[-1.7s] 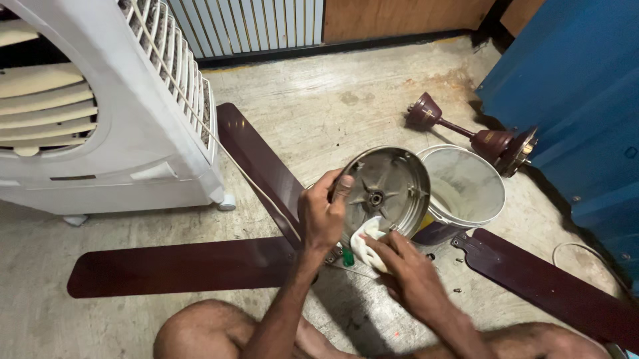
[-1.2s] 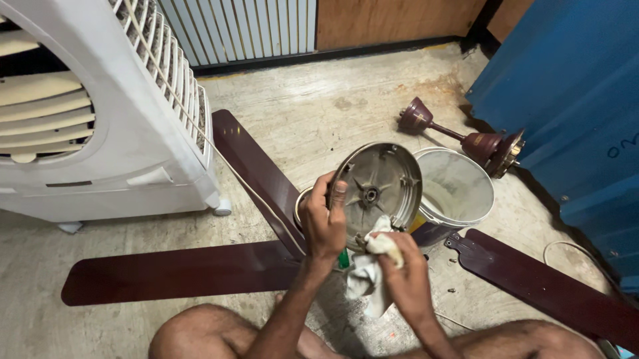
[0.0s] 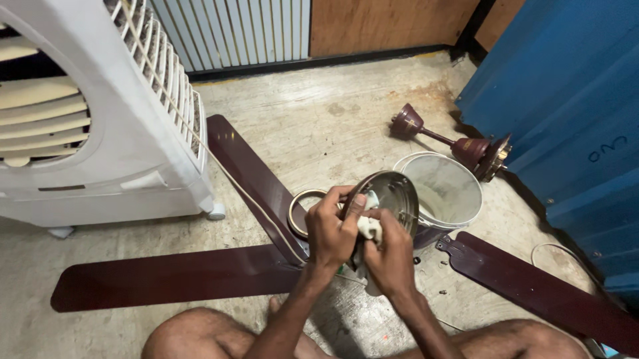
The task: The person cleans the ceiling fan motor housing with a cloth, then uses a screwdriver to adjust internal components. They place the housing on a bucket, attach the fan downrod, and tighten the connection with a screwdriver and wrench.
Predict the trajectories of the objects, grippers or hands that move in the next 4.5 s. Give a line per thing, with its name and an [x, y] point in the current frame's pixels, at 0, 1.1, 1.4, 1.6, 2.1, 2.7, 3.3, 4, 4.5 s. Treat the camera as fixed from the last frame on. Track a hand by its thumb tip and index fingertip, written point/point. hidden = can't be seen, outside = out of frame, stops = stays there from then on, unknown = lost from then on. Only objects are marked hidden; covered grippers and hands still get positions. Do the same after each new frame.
round maroon fan motor housing: [381, 212] [361, 248] [365, 240] [367, 234] [355, 240] [359, 244] [383, 248] [379, 248] [379, 223]
white cleaning cloth: [368, 230] [389, 254] [368, 263] [368, 291] [361, 278] [390, 295] [422, 248] [405, 241] [397, 262]
left hand: [360, 196]/[358, 193] [364, 218]/[357, 208] [364, 214]/[354, 202] [365, 212]/[354, 201] [353, 209]/[344, 201] [336, 198]/[340, 217] [374, 213]/[362, 237] [374, 216]/[367, 239] [339, 192]/[343, 220]
right hand: [373, 234]/[368, 219] [397, 257]/[388, 239] [372, 281]/[365, 266] [352, 290]/[345, 276] [364, 316]/[352, 281] [405, 265]/[392, 254] [425, 252]/[430, 231] [423, 205]/[405, 198] [418, 238]/[412, 218]

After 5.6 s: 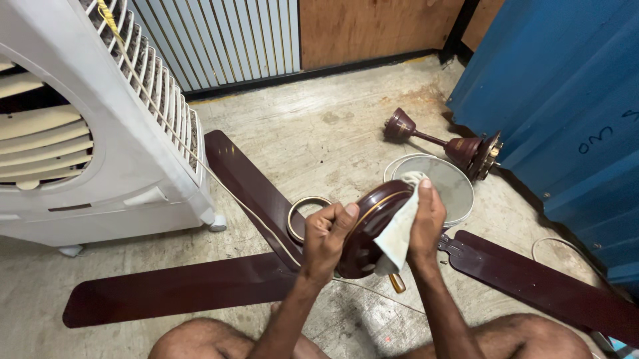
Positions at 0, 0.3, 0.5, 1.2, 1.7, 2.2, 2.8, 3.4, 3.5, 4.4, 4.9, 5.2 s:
round maroon fan motor housing: [373, 227] [380, 238] [373, 239] [380, 226] [396, 229] [360, 234] [367, 222] [355, 219] [355, 220] [357, 236] [361, 237] [362, 239]
white cleaning cloth: [398, 228] [410, 251] [401, 244] [409, 234] [404, 262] [378, 249] [392, 272] [368, 263] [375, 266] [374, 239] [374, 265] [395, 280]
left hand: [351, 210]/[347, 235] [368, 215]/[355, 240] [370, 222]/[345, 216] [390, 244]/[374, 237] [398, 251]/[385, 243] [361, 243]/[355, 236] [341, 209]/[342, 207] [304, 205]/[350, 201] [310, 204]/[357, 199] [350, 231]/[367, 225] [350, 229]/[366, 233] [342, 225]/[361, 224]
right hand: [428, 185]/[407, 182] [431, 194]/[407, 198] [414, 197]/[401, 202] [436, 191]/[412, 187] [412, 229]/[389, 222] [367, 209]/[376, 216] [440, 230]/[409, 212] [358, 269]/[357, 259] [395, 245]/[375, 246] [372, 245]/[372, 227] [379, 269]/[375, 271] [415, 246]/[409, 249]

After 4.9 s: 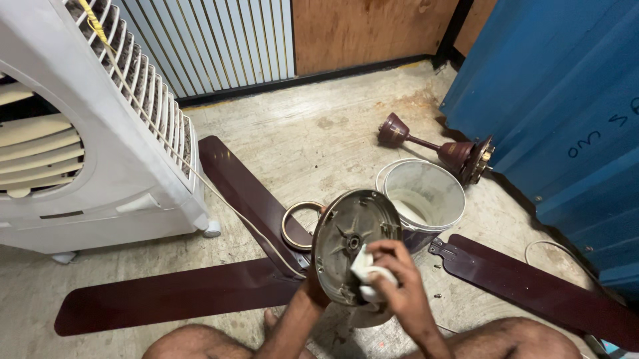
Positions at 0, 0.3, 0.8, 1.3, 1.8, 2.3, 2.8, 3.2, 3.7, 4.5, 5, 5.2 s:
round maroon fan motor housing: [355, 244] [356, 246] [363, 251] [359, 249] [363, 252] [361, 250] [361, 250] [363, 250] [365, 255] [366, 255] [369, 267] [367, 260]
white cleaning cloth: [368, 273] [389, 287] [367, 261] [374, 278] [381, 254] [378, 267] [373, 266] [369, 258] [376, 261] [388, 276] [384, 260] [393, 273]
left hand: [345, 237]/[361, 240] [336, 233]/[356, 231] [350, 232]/[368, 235] [343, 238]/[361, 238] [348, 231]/[365, 233] [342, 234]/[362, 240] [345, 242]/[363, 252] [361, 259]/[372, 254] [345, 242]/[365, 242] [349, 229]/[372, 231] [352, 233]/[378, 239] [352, 232]/[377, 234]
right hand: [373, 277]/[369, 279] [408, 254]/[403, 256] [362, 253]/[363, 243] [367, 274]/[364, 257] [353, 276]/[350, 259] [373, 287]/[364, 267] [377, 252]/[371, 239] [366, 279]/[360, 267] [374, 265]/[370, 250] [398, 261]/[395, 248] [384, 266]/[377, 245] [398, 257]/[392, 247]

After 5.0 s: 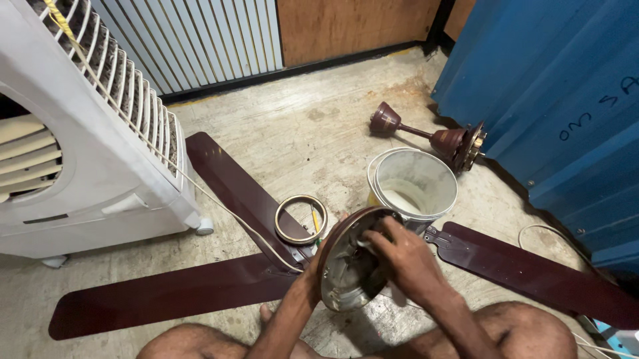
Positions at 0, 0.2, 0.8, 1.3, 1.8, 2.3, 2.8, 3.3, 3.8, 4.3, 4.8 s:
round maroon fan motor housing: [357, 257] [356, 251] [321, 224] [321, 220] [333, 222] [341, 233] [340, 237] [356, 236] [359, 235] stops
white cleaning cloth: [370, 250] [380, 263] [389, 303] stops
yellow-handled screwdriver: hidden hidden [374, 267] [379, 265] [385, 225] [355, 221] [358, 226] [372, 227] [365, 231] [369, 233] [391, 243]
left hand: [340, 225]/[366, 229] [339, 223]/[365, 225] [301, 212]/[319, 210] [296, 211]/[313, 208] [315, 212]/[333, 212] [315, 200]/[353, 203] [324, 206]/[356, 207] [329, 231]/[349, 230] [335, 239]/[349, 236] [327, 226]/[343, 218] [342, 243]/[353, 239]
right hand: [372, 256]/[365, 235] [387, 247]/[380, 236] [373, 276]/[382, 264] [388, 270]/[389, 256] [398, 221]/[397, 213] [352, 226]/[364, 211] [360, 230]/[364, 213] [371, 228]/[382, 212] [363, 233]/[378, 218] [371, 238]/[385, 222] [390, 245]/[406, 234]

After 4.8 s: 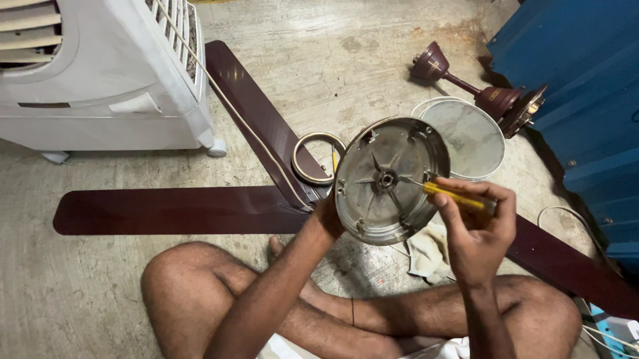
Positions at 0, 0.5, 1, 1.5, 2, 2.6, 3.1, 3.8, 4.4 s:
yellow-handled screwdriver: [445, 193] [420, 205] [418, 200] [416, 198] [422, 199] [424, 204] [432, 210] [421, 218] [427, 217]
left hand: [368, 186]/[379, 185] [366, 192]/[375, 191] [376, 189]/[386, 185] [368, 138]/[406, 145] [369, 139]/[406, 148] [368, 137]/[405, 144] [358, 170]/[373, 171] [356, 175]/[367, 179] [356, 176]/[369, 181]
right hand: [444, 195]/[467, 186] [412, 213]/[427, 201] [414, 207]/[426, 197] [416, 209]/[425, 198] [418, 211]/[429, 200] [419, 212]/[428, 201] [422, 216]/[435, 208] [411, 223]/[420, 211] [419, 221]/[427, 211]

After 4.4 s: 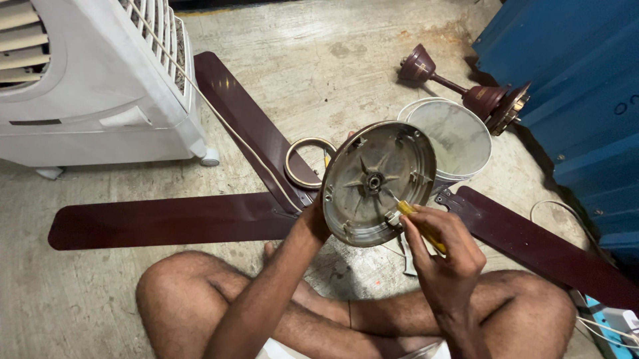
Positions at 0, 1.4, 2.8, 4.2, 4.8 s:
yellow-handled screwdriver: [413, 217] [403, 220] [401, 208] [399, 212] [392, 215]
left hand: [347, 180]/[360, 184] [350, 180]/[368, 186] [347, 145]/[383, 151] [346, 143]/[380, 151] [345, 149]/[379, 153]
right hand: [406, 222]/[413, 212] [398, 225]/[405, 214] [397, 208]/[403, 200] [402, 206]/[403, 208] [404, 205]/[395, 208]

